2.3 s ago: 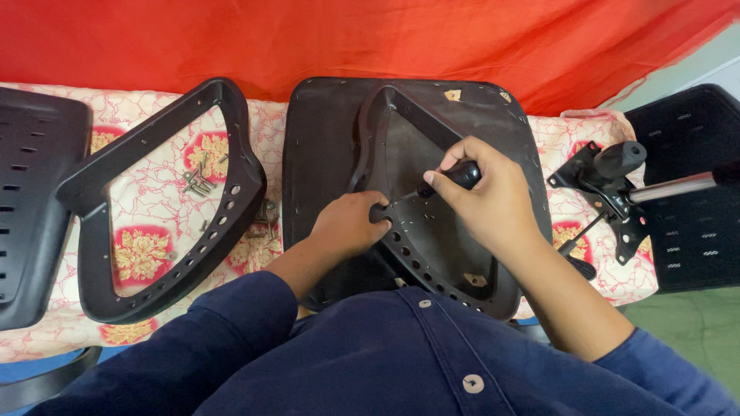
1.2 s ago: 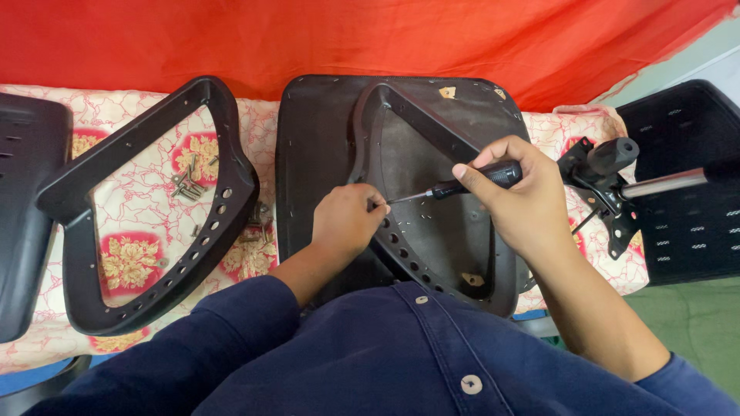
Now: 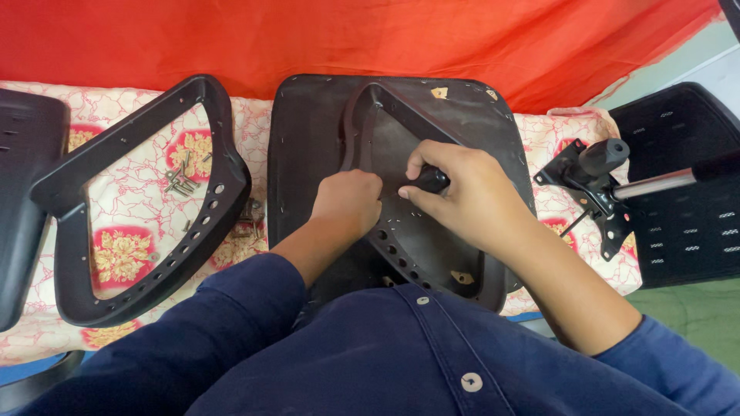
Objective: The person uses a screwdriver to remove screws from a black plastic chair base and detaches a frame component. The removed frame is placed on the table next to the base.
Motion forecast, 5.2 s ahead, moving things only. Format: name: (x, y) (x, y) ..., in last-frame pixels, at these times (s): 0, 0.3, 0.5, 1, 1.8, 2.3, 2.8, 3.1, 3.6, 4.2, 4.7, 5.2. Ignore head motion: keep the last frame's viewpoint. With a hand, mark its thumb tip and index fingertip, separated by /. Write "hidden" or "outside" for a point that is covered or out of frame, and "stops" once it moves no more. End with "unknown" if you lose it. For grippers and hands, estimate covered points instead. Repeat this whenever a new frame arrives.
black-handled screwdriver: (425, 181) (427, 178) (426, 182) (421, 179) (425, 183) (431, 181) (440, 182) (441, 183) (444, 184) (462, 177) stops
left hand: (375, 202)/(369, 200) (366, 209)/(358, 202) (366, 212)/(355, 207) (367, 213)/(355, 207) (366, 213)/(358, 201) (367, 212)/(358, 201) (366, 213)/(355, 205) (366, 213)/(356, 205) (366, 211)/(358, 201) (389, 197)/(383, 193) (386, 197)/(380, 198) (385, 202)/(379, 200)
right hand: (406, 196)/(422, 177) (413, 186)/(430, 172) (409, 191)/(428, 176) (405, 185)/(426, 173) (411, 189)/(428, 177) (420, 175)/(437, 170) (439, 171)/(454, 169) (441, 171)/(454, 170) (447, 171)/(461, 171) (480, 157)/(490, 161) (483, 155)/(494, 159) (477, 161)/(488, 164)

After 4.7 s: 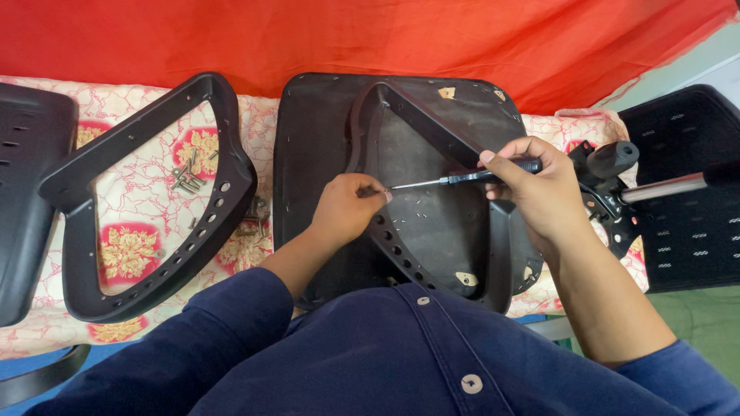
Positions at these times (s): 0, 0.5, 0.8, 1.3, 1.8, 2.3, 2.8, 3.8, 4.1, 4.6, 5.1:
black-handled screwdriver: (469, 177) (465, 180) (467, 179) (466, 182) (466, 184) (465, 186) (465, 187) (461, 185) (458, 181) (438, 171) (431, 173)
left hand: (389, 196)/(384, 198) (388, 201)/(383, 199) (386, 202)/(383, 200) (386, 203)/(381, 202) (385, 205)/(379, 204) (384, 206)/(377, 205) (384, 205)/(378, 205) (385, 207)/(376, 202) (377, 215)/(367, 181) (373, 214)/(357, 188) (373, 215)/(357, 193)
right hand: (488, 155)/(499, 159) (481, 161)/(493, 164) (481, 161)/(492, 164) (480, 161)/(493, 164) (483, 159)/(496, 167) (484, 159)/(496, 170) (484, 161)/(496, 171) (474, 161)/(488, 170) (463, 159)/(481, 166) (432, 156)/(454, 159) (425, 158)/(447, 160)

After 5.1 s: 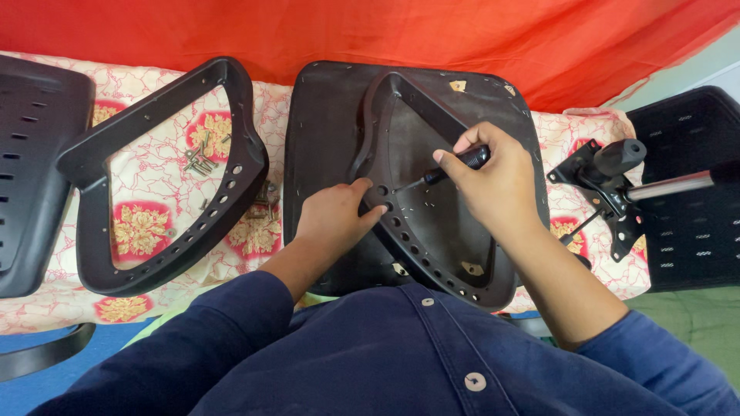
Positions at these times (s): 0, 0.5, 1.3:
right hand: (440, 155)/(461, 158) (446, 142)/(433, 140) (450, 124)/(438, 138)

